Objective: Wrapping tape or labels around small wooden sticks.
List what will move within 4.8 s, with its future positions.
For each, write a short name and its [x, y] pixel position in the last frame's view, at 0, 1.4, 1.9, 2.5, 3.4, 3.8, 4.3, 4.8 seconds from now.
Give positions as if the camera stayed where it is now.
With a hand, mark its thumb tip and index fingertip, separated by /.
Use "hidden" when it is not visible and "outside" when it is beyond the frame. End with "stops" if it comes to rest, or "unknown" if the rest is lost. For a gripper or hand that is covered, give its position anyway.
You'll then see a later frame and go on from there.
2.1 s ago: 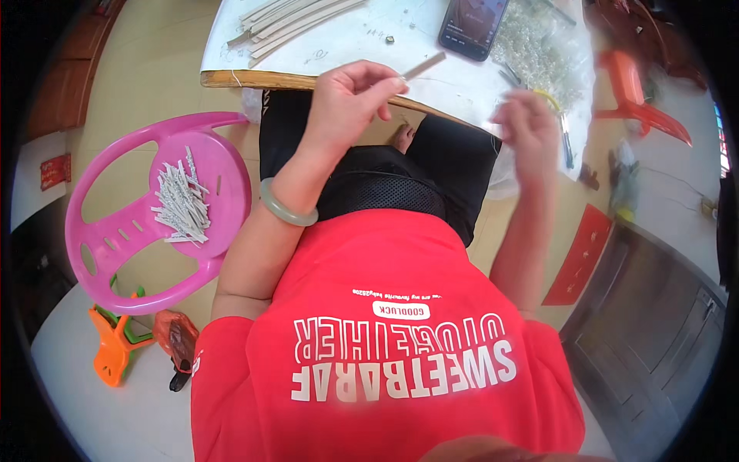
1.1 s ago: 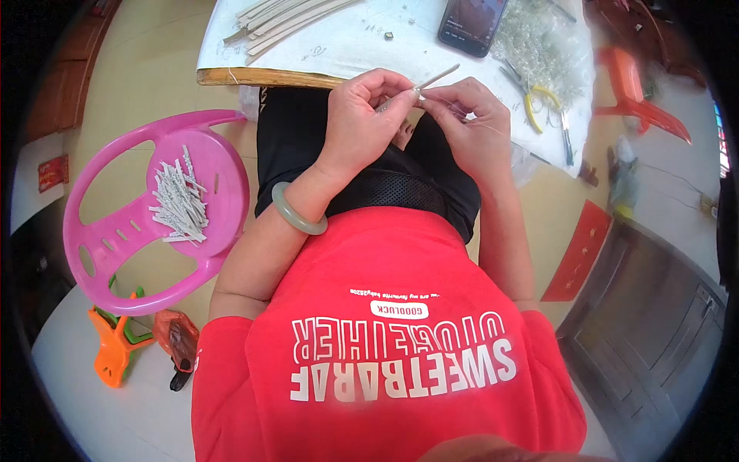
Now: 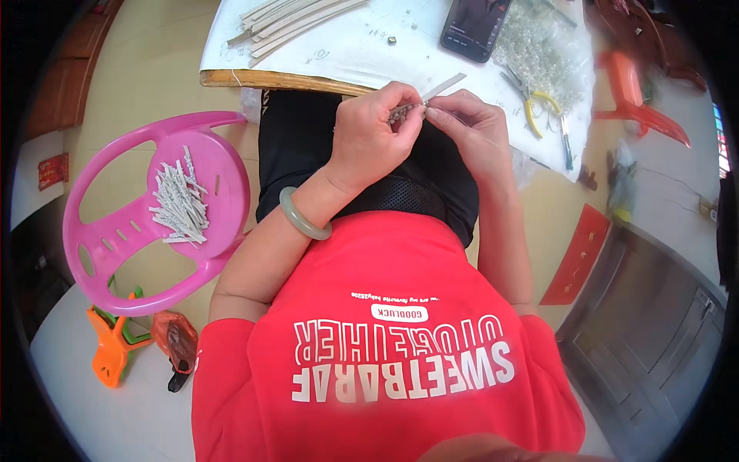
flat beige strip with beads: [416, 103] [393, 89] [394, 94] [402, 85] [395, 76] [405, 90] [422, 105] [438, 136]
thin white thread with needle: hidden hidden hidden hidden hidden [457, 118] [453, 154] [437, 190]
left hand: [414, 111]/[414, 105] [412, 99]/[417, 91] [413, 102]/[412, 105] [398, 91]/[398, 87] [391, 84]/[398, 72] [405, 96]/[414, 92] [421, 110]/[430, 108] [434, 147]/[439, 142]
right hand: [430, 113]/[427, 106] [422, 81]/[420, 84] [423, 94]/[423, 85] [436, 88]/[427, 84] [575, 104]/[563, 84] [561, 89]/[561, 69] [518, 86]/[513, 68] [452, 109]/[450, 109]

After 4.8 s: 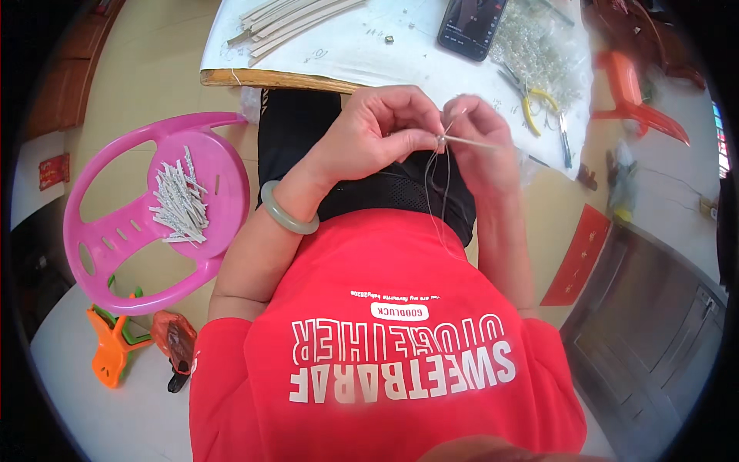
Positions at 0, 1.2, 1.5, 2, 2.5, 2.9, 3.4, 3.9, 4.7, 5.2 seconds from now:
flat beige strip with beads: [440, 137] [454, 174] [393, 99] [387, 81] [403, 99] [406, 102] [409, 105] [413, 109] [412, 92] [412, 111]
thin white thread with needle: [439, 191] [480, 143] [471, 148] [458, 155] [444, 163] [445, 164] [445, 164] [434, 162] [439, 154] [416, 178]
left hand: [436, 148]/[441, 143] [444, 170]/[452, 165] [391, 97]/[395, 92] [387, 84]/[391, 74] [403, 96]/[409, 85] [404, 99]/[413, 89] [412, 102]/[419, 94] [415, 112]/[420, 109] [412, 97]/[414, 96] [420, 102]/[418, 99]
right hand: [453, 111]/[451, 110] [511, 91]/[516, 87] [592, 135]/[599, 134] [595, 149]/[593, 142] [429, 102]/[425, 96] [426, 104]/[424, 97] [429, 110]/[426, 101] [429, 114]/[424, 112] [432, 87]/[426, 92] [445, 92]/[443, 88]

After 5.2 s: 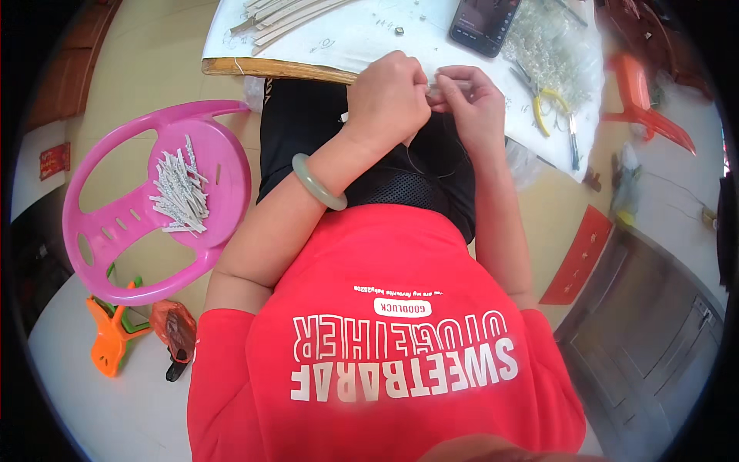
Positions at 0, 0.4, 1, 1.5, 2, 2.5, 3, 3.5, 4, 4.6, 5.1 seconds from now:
flat beige strip with beads: [412, 97] [416, 81] [416, 82] [411, 81] [315, 36] [304, 50] [328, 72] [422, 107] [428, 113] [431, 110] [425, 104]
thin white thread with needle: [416, 164] [418, 163] [423, 159] [427, 155] hidden hidden hidden [431, 140] [429, 152] [433, 161] [428, 173]
left hand: [420, 88]/[419, 85] [416, 88]/[416, 88] [420, 85]/[421, 83] [419, 83]/[422, 82] [310, 44]/[311, 36] [302, 50]/[311, 45] [329, 47]/[334, 48] [418, 114]/[425, 112] [425, 115]/[430, 114] [419, 115]/[424, 108] [413, 108]/[418, 101]
right hand: [446, 78]/[444, 74] [456, 90]/[460, 80] [431, 70]/[433, 63] [433, 77]/[432, 69] [594, 125]/[589, 111] [641, 165]/[636, 153] [643, 185]/[641, 173] [428, 102]/[429, 103] [431, 103]/[432, 107] [446, 124]/[444, 124] [448, 128]/[448, 123]

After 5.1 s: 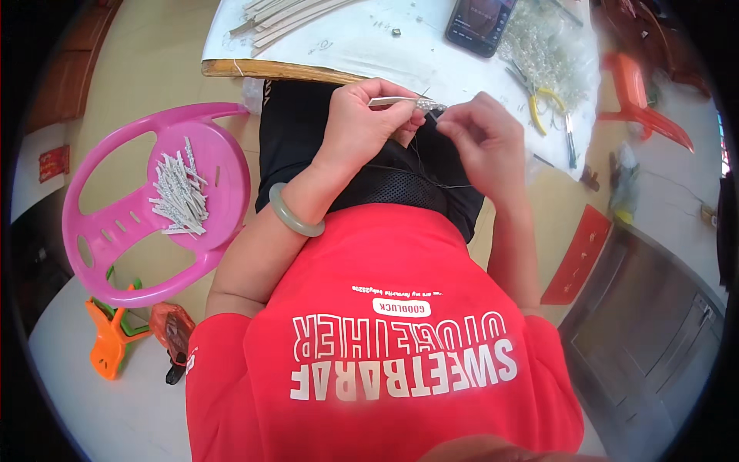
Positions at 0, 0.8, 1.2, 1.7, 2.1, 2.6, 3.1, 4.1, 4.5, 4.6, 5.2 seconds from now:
flat beige strip with beads: [424, 104] [432, 110] [430, 111] [428, 112] [432, 116] [429, 113] [428, 114] [435, 115] [438, 116] stops
thin white thread with needle: [427, 173] [416, 136] [427, 171] [424, 188] [418, 183] hidden hidden hidden [445, 166] stops
left hand: [412, 108]/[416, 102] [420, 109]/[421, 105] [417, 108]/[419, 105] [421, 114]/[425, 114] [419, 117]/[424, 116] [412, 115]/[415, 115] [408, 113]/[411, 111] [413, 118]/[425, 112] [429, 122]/[437, 115] stops
right hand: [447, 128]/[447, 123] [421, 154]/[421, 151] [428, 144]/[428, 142] [437, 115]/[435, 111] [524, 95]/[516, 92] [674, 199]/[676, 203] [671, 205]/[672, 210] [522, 124]/[517, 116] [444, 111]/[442, 108] stops

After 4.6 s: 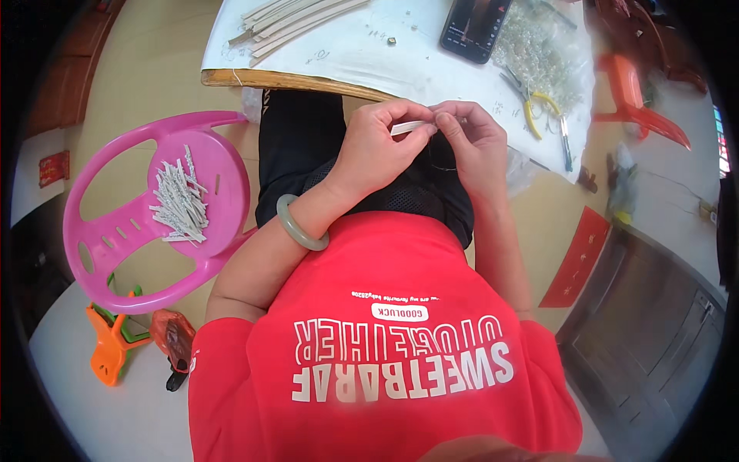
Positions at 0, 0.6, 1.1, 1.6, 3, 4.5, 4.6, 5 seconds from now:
right hand: [440, 117]/[436, 113] [439, 118]/[437, 115] [438, 118]/[436, 113] [437, 119]/[435, 113] [457, 126]/[458, 121] [425, 151]/[430, 147] stops

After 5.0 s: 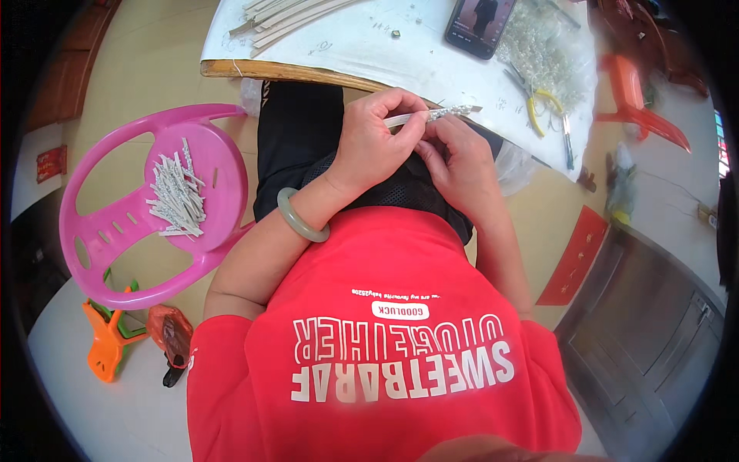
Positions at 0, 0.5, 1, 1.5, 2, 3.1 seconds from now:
flat beige strip with beads: [432, 114] [432, 115] [434, 120] [433, 117] [447, 145] [443, 160]
thin white thread with needle: hidden [439, 151] [444, 156] [484, 130] [526, 155] [484, 185]
left hand: [420, 119]/[422, 116] [419, 119]/[423, 117] [426, 125]/[429, 123] [419, 124]/[422, 123] [422, 144]/[430, 140] [435, 156]/[445, 148]
right hand: [421, 147]/[425, 142] [441, 128]/[444, 125] [447, 114]/[448, 111] [687, 187]/[689, 194] [679, 200]/[680, 200] [463, 79]/[465, 80]

